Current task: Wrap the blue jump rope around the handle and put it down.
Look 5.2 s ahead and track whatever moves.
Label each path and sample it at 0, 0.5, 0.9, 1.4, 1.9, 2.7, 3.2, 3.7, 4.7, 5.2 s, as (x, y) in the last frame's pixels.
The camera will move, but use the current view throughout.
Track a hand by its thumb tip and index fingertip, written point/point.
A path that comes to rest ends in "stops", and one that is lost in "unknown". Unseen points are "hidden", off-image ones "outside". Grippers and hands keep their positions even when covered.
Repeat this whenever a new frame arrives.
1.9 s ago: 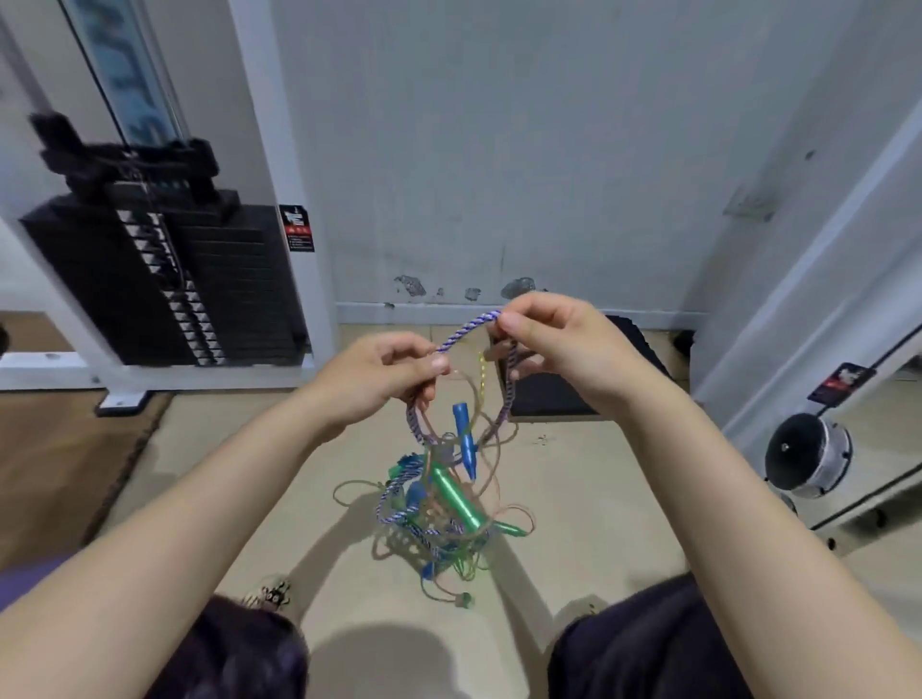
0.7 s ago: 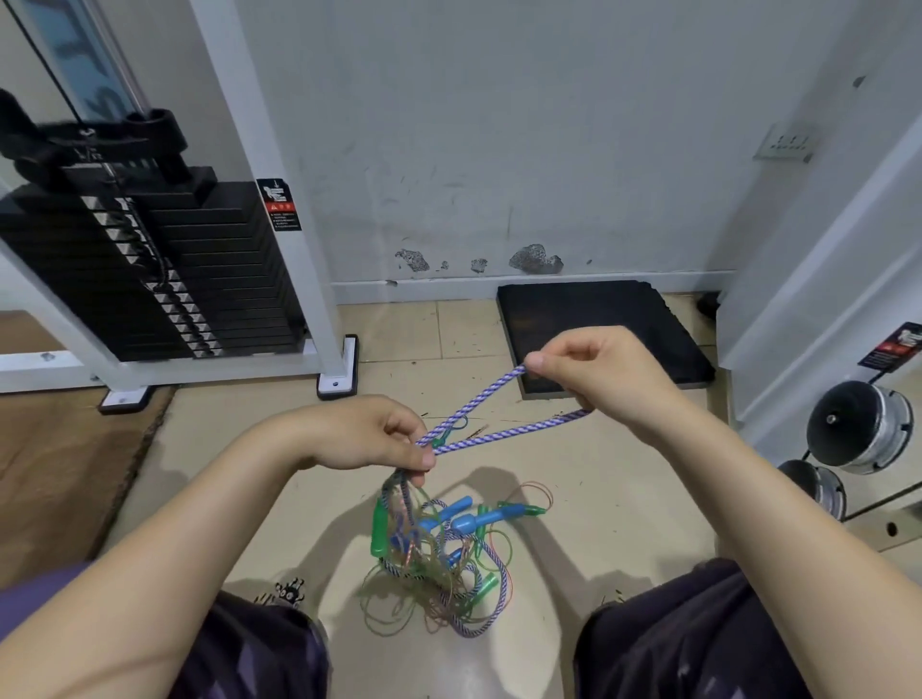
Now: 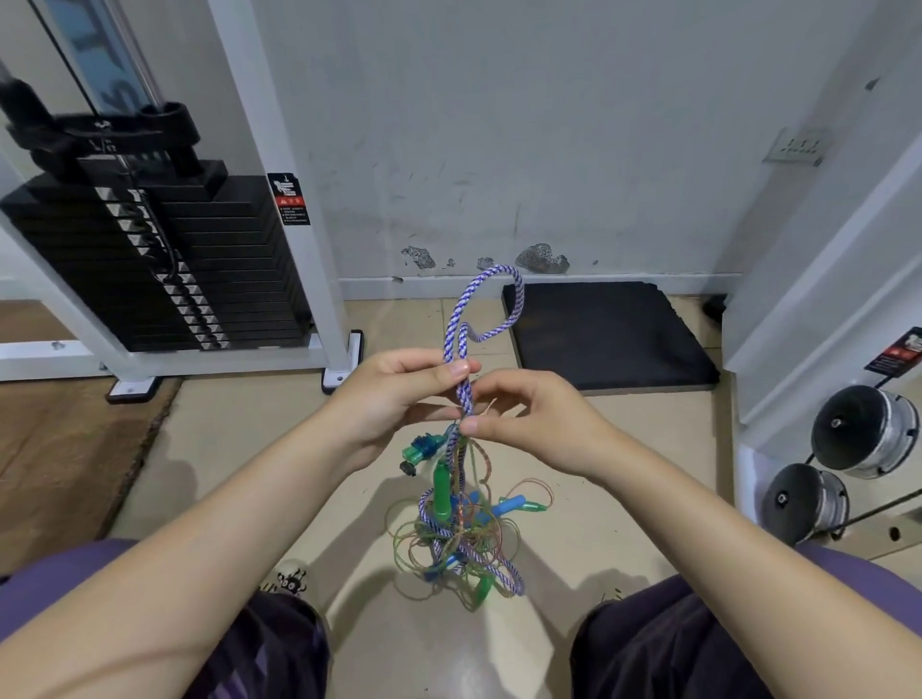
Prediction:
blue-and-white braided jump rope with light blue handles: (461, 396) (482, 420) (486, 424) (480, 431) (503, 402) (480, 441) (492, 470) (482, 444) (484, 423) (484, 438)
tangle of green and orange plastic jump ropes: (455, 533) (458, 536) (459, 533) (473, 547) (475, 563) (458, 581) (440, 581) (436, 573) (424, 568) (430, 563)
left hand: (466, 368)/(479, 372) (482, 425)/(477, 400) (454, 380)/(457, 370) (474, 399)/(461, 391) (464, 452)/(469, 418) (485, 411)/(496, 432) (480, 426)/(481, 454) (461, 422)/(447, 450) (467, 426)/(454, 453) (446, 466)/(437, 488)
right hand: (459, 429)/(463, 410) (479, 389)/(492, 400) (492, 374)/(492, 395) (473, 379)/(476, 395) (532, 330)/(535, 349) (495, 369)/(483, 378) (463, 403)/(470, 412) (495, 399)/(506, 428) (500, 398)/(510, 428) (520, 360)/(522, 406)

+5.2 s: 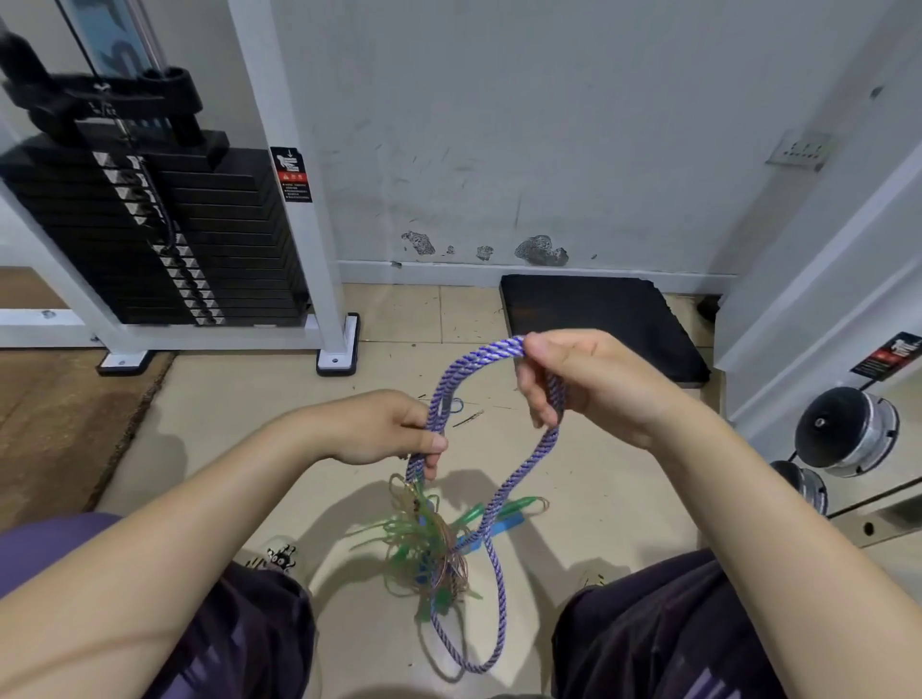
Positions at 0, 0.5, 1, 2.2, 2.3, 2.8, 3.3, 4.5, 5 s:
blue-and-white braided jump rope with light blue handles: (483, 418) (467, 436) (470, 442) (489, 413) (481, 404) (492, 428) (492, 428) (493, 421) (489, 439)
tangle of green and orange plastic jump ropes: (425, 536) (412, 525) (397, 528) (410, 486) (401, 478) (436, 500) (448, 484) (435, 463) (422, 483)
left hand: (442, 445)/(433, 467) (453, 467)/(458, 459) (478, 440)/(459, 456) (445, 423)/(442, 423) (441, 400)/(436, 408) (456, 434)/(469, 416) (457, 429)/(453, 405) (453, 398)/(450, 381) (460, 386)/(449, 391)
right hand: (522, 342)/(522, 387) (469, 390)/(490, 421) (462, 417)/(483, 443) (505, 346)/(516, 369) (501, 361)/(509, 386) (480, 385)/(493, 413) (481, 367)/(473, 392) (499, 355)/(492, 377) (472, 383)/(463, 390)

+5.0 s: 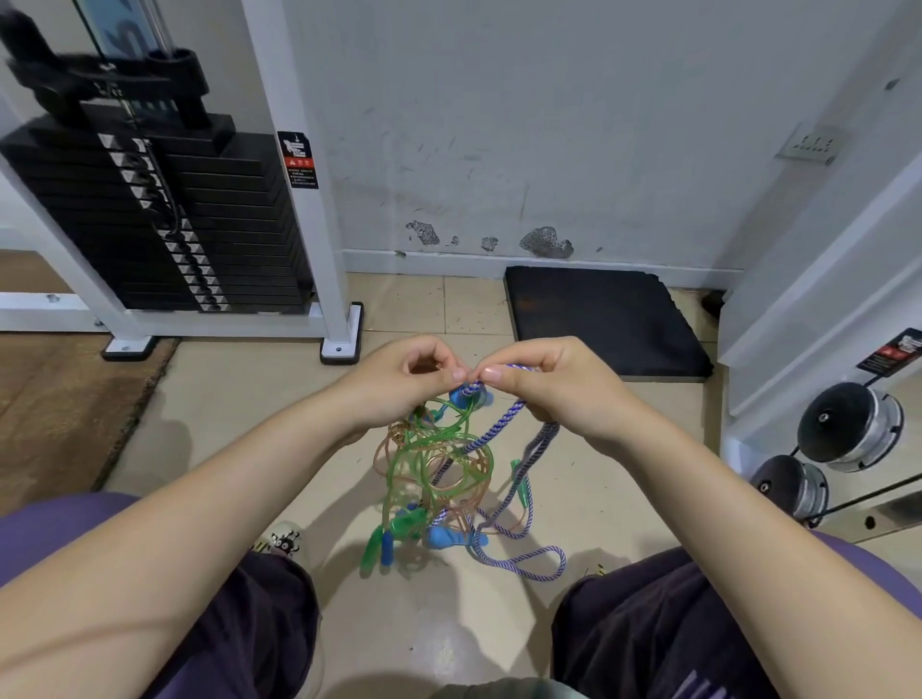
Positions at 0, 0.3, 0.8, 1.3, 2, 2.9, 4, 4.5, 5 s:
blue-and-white braided jump rope with light blue handles: (497, 427) (498, 426) (502, 414) (483, 392) (446, 382) (452, 365) (459, 403) (474, 380) (460, 380)
tangle of green and orange plastic jump ropes: (429, 468) (428, 465) (444, 467) (441, 513) (455, 508) (460, 487) (502, 434) (449, 512) (457, 509)
left hand: (468, 373)/(457, 378) (465, 369)/(459, 377) (436, 370)/(433, 380) (486, 431)/(486, 431) (471, 354)/(473, 368) (490, 377)/(471, 378) (458, 371)/(427, 379) (481, 402)/(476, 401) (484, 377)/(476, 382)
right hand: (481, 370)/(472, 377) (470, 383)/(461, 392) (506, 337)/(508, 362) (529, 308)/(528, 329) (474, 437)/(469, 433) (483, 417)/(472, 405) (563, 328)/(556, 332) (542, 307)/(532, 310) (515, 354)/(507, 346)

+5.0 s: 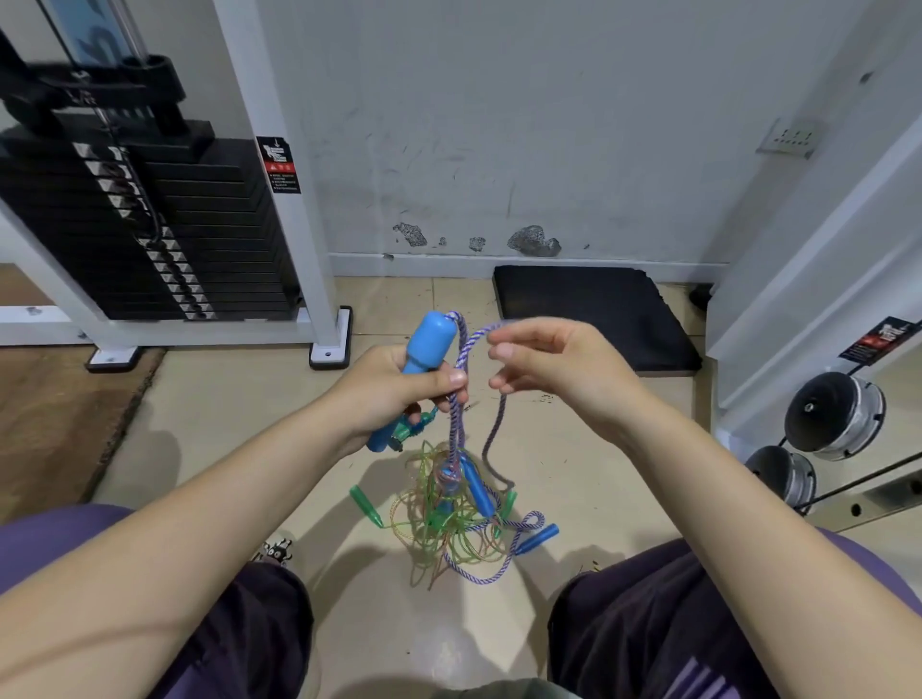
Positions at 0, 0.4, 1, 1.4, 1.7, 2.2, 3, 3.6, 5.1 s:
blue-and-white braided jump rope with light blue handles: (444, 382) (411, 362) (453, 378) (456, 383) (455, 384) (435, 384) (441, 397) (446, 412) (426, 278)
tangle of green and orange plastic jump ropes: (444, 512) (443, 500) (458, 476) (453, 506) (456, 529) (437, 500) (432, 538) stops
left hand: (468, 379)/(460, 384) (441, 323)/(453, 328) (464, 425)/(452, 409) (478, 400)/(484, 386) (469, 403)/(468, 394) (424, 353)/(414, 360) (464, 414)/(463, 380) (479, 437)/(477, 417) (413, 305)/(416, 327)
right hand: (498, 354)/(490, 347) (474, 406)/(463, 410) (539, 305)/(530, 312) (509, 323)/(503, 337) (513, 327)/(502, 340) (511, 343)/(501, 361) (537, 318)/(538, 331) (457, 365)/(466, 375) (513, 350)/(528, 334)

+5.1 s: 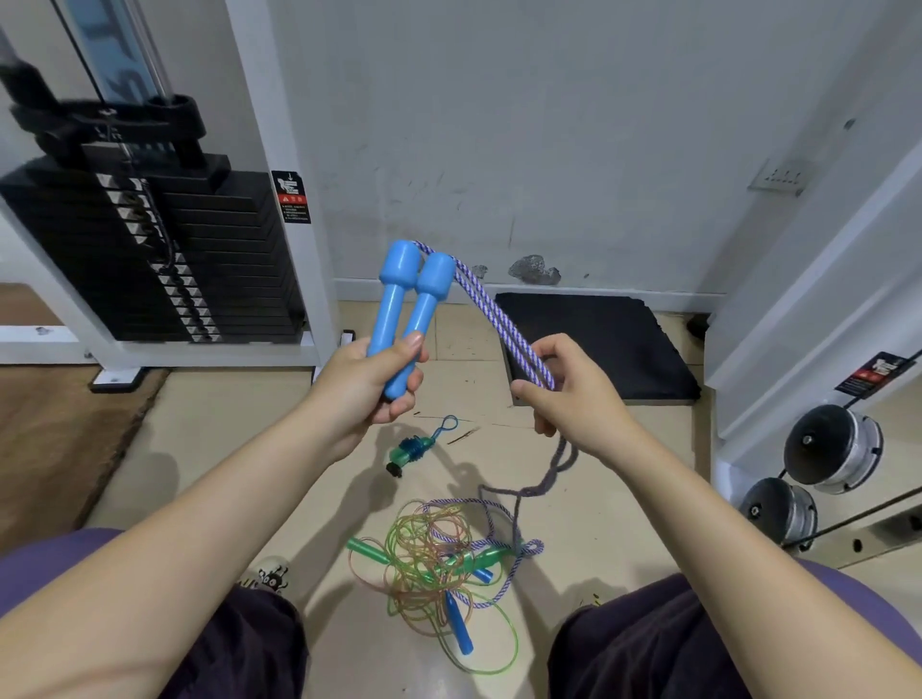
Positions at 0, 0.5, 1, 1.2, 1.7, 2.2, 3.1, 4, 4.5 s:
blue-and-white braided jump rope with light blue handles: (432, 310) (470, 432) (496, 435) (486, 397) (447, 327) (429, 331) (488, 449) (468, 352) (401, 312)
left hand: (419, 336)/(421, 357) (447, 460)/(420, 464) (467, 468)/(447, 469) (471, 431)/(454, 444) (444, 355)/(435, 375) (425, 351)/(416, 372) (468, 474)/(438, 476) (457, 386)/(452, 404) (412, 331)/(403, 351)
right hand: (515, 381)/(530, 365) (476, 408)/(479, 416) (484, 386)/(501, 393) (497, 380)/(487, 375) (480, 376)/(479, 388) (480, 375)/(496, 411) (473, 401)/(484, 404) (484, 390)/(481, 384) (480, 391)/(500, 407)

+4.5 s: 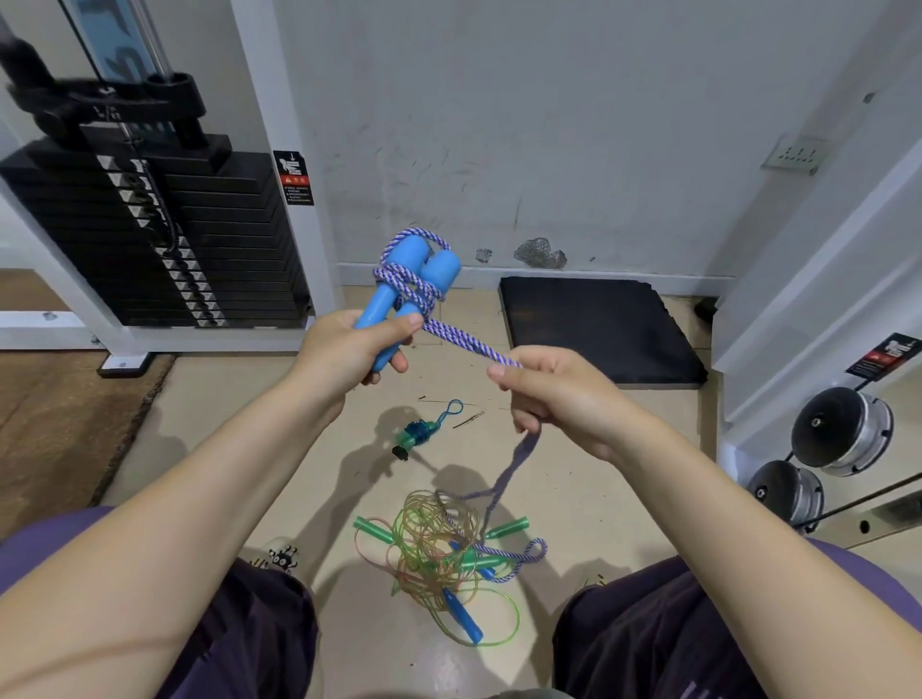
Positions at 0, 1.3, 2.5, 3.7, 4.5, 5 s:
blue-and-white braided jump rope with light blue handles: (408, 293) (453, 302) (504, 439) (439, 291) (502, 429) (492, 432)
left hand: (418, 312)/(409, 332) (449, 338)/(440, 351) (481, 470)/(450, 459) (437, 316)/(425, 339) (489, 465)/(455, 458) (498, 431)/(449, 452)
right hand: (487, 372)/(508, 388) (489, 392)/(485, 407) (480, 387)/(512, 365) (493, 354)/(479, 379) (492, 361)/(506, 380) (481, 379)/(486, 391)

